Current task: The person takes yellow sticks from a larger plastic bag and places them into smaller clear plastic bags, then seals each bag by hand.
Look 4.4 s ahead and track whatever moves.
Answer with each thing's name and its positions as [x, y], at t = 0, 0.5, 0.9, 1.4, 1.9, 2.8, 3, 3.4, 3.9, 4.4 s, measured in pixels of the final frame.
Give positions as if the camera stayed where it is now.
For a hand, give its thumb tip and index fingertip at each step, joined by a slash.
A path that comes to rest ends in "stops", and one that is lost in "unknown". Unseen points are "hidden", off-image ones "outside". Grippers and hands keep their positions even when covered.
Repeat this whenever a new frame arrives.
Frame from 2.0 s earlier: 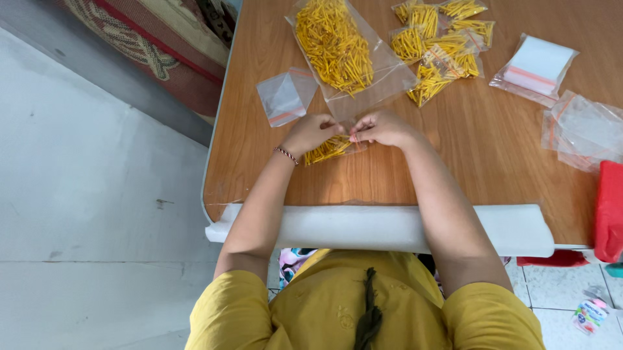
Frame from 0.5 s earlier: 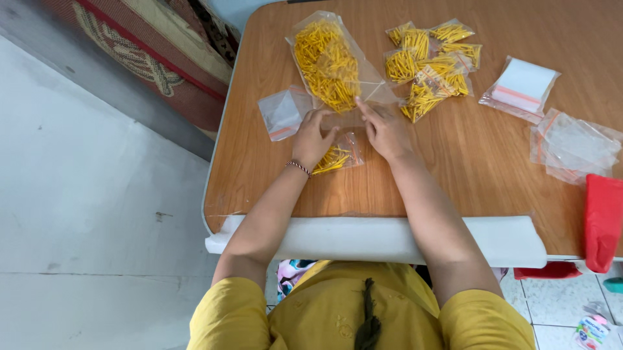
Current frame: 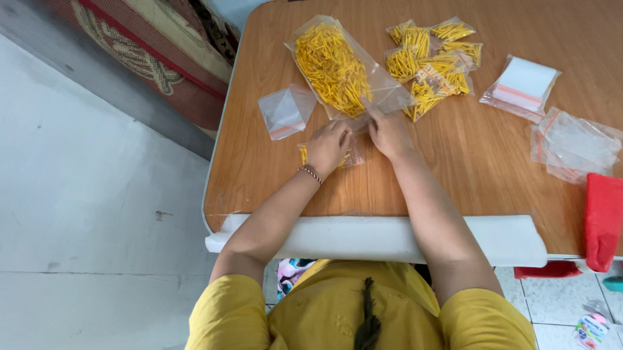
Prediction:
yellow stick: hidden hidden hidden hidden hidden hidden hidden hidden [364, 140] [351, 143]
left hand: [349, 135]/[347, 134] [363, 149]/[359, 147] [364, 150]/[359, 147] [364, 152]/[357, 147] [364, 153]/[355, 148] [361, 146]/[351, 142] [361, 146]/[352, 141] [342, 133]/[335, 131] [333, 134]/[329, 131] [340, 135]/[338, 139]
right hand: [369, 122]/[362, 100] [365, 127]/[366, 118] [369, 127]/[369, 116] [369, 123]/[369, 117] [373, 124]/[367, 117] [380, 121]/[376, 127] [379, 120]/[377, 127] [374, 119]/[374, 118] [370, 142]/[369, 141] [356, 144]/[354, 142]

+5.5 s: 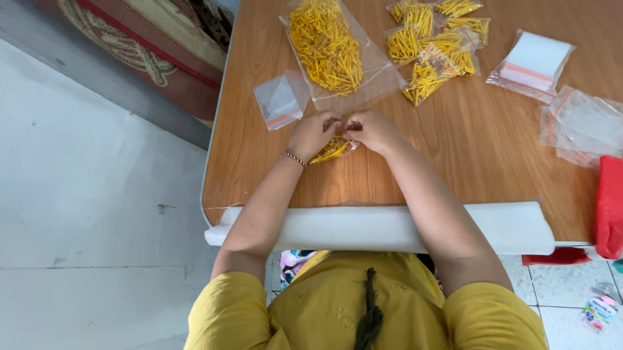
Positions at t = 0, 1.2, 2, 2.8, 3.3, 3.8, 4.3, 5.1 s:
left hand: [337, 124]/[339, 119] [331, 112]/[335, 112] [330, 134]/[331, 120] [326, 141]/[319, 134] [329, 123]/[314, 103] [328, 115]/[325, 107] [333, 114]/[332, 115] [353, 128]/[353, 128]
right hand: [344, 136]/[345, 128] [341, 133]/[342, 129] [341, 131]/[340, 121] [348, 145]/[347, 134] [372, 110]/[366, 104] [372, 105]/[361, 86] [365, 106]/[365, 103] [365, 113]/[361, 106]

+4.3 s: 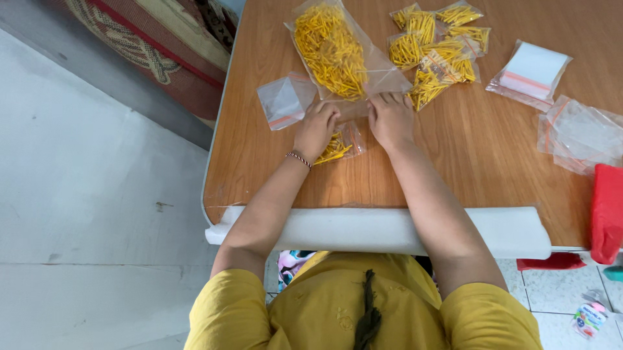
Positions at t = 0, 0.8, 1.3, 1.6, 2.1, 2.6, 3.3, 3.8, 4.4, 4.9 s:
left hand: [337, 115]/[336, 116] [357, 130]/[357, 129] [355, 131]/[355, 128] [354, 129]/[355, 126] [354, 130]/[354, 127] [352, 128]/[352, 126] [350, 126]/[350, 123] [331, 118]/[331, 112] [339, 119]/[341, 114] [341, 119]/[342, 114]
right hand: [369, 109]/[369, 106] [368, 115]/[364, 108] [367, 116]/[370, 111] [372, 116]/[366, 113] [375, 114]/[367, 110] [372, 115]/[370, 114] [373, 113]/[380, 115] [371, 127]/[369, 124] [355, 140]/[357, 134] [363, 128]/[369, 122]

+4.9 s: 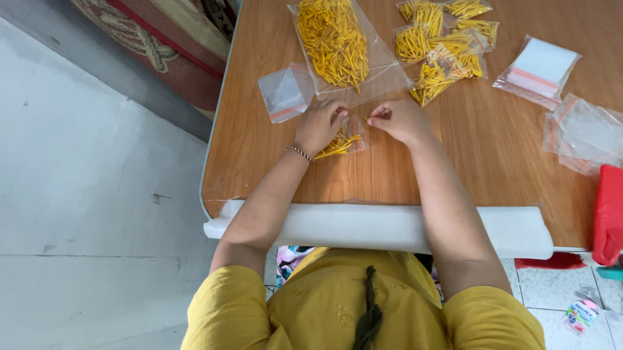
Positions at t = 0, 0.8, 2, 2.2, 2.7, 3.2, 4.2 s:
small zip bag of yellow sticks: [339, 142] [336, 142] [354, 139] [351, 116] [328, 95] [328, 92] [344, 139]
left hand: [345, 114]/[346, 109] [341, 111]/[341, 108] [357, 141]/[353, 138] [356, 118]/[354, 108] [336, 95]/[330, 92] [339, 98]/[333, 91] [339, 146]/[337, 130]
right hand: [367, 123]/[372, 117] [355, 136]/[357, 130] [366, 101]/[377, 100] [392, 82]/[392, 88] [389, 84]/[389, 88] [391, 85]/[390, 88] [372, 120]/[368, 120]

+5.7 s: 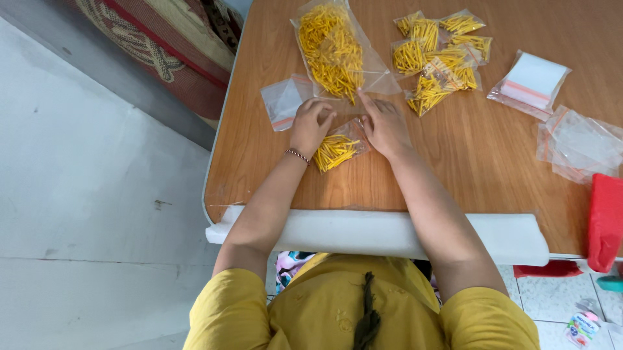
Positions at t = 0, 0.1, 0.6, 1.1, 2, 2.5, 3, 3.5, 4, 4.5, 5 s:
large clear bag of yellow sticks: [340, 55] [340, 56] [347, 63] [350, 67] [351, 69] [352, 69] [351, 68] [344, 58] stops
yellow stick: hidden hidden hidden hidden hidden hidden hidden [372, 120] [362, 132] hidden hidden
left hand: [333, 116]/[330, 110] [331, 113]/[329, 111] [351, 121]/[349, 121] [360, 130]/[359, 129] [360, 130]/[359, 129] [361, 131]/[360, 132] [360, 129]/[359, 128] [329, 112]/[325, 110] [331, 117]/[329, 110] stops
right hand: [365, 119]/[359, 91] [366, 118]/[359, 92] [367, 115]/[368, 115] [370, 121]/[378, 108] [366, 120]/[377, 112] [370, 122]/[372, 122] [377, 118]/[375, 115] [375, 121]/[375, 119] [367, 135]/[364, 132] [352, 137]/[352, 128] [355, 134]/[358, 128]

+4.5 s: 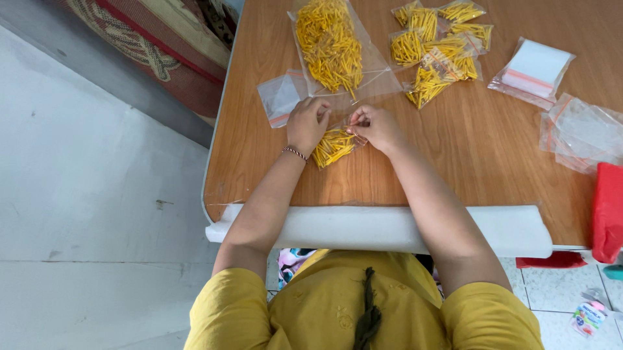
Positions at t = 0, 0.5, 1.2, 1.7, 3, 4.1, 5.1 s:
large clear bag of yellow sticks: [339, 52] [339, 52] [345, 61] [349, 65] [338, 53] stops
yellow stick: hidden hidden hidden hidden [376, 122] [350, 126] [341, 129]
left hand: [329, 114]/[327, 108] [329, 109]/[328, 107] [354, 118]/[354, 115] [361, 128]/[362, 124] [329, 111]/[325, 107] [338, 121]/[340, 115] [337, 129]/[335, 131]
right hand: [350, 132]/[350, 123] [353, 129]/[355, 123] [373, 108]/[380, 107] [388, 108]/[386, 106] [384, 120]/[384, 118] [358, 127]/[356, 122] [352, 130]/[349, 123]

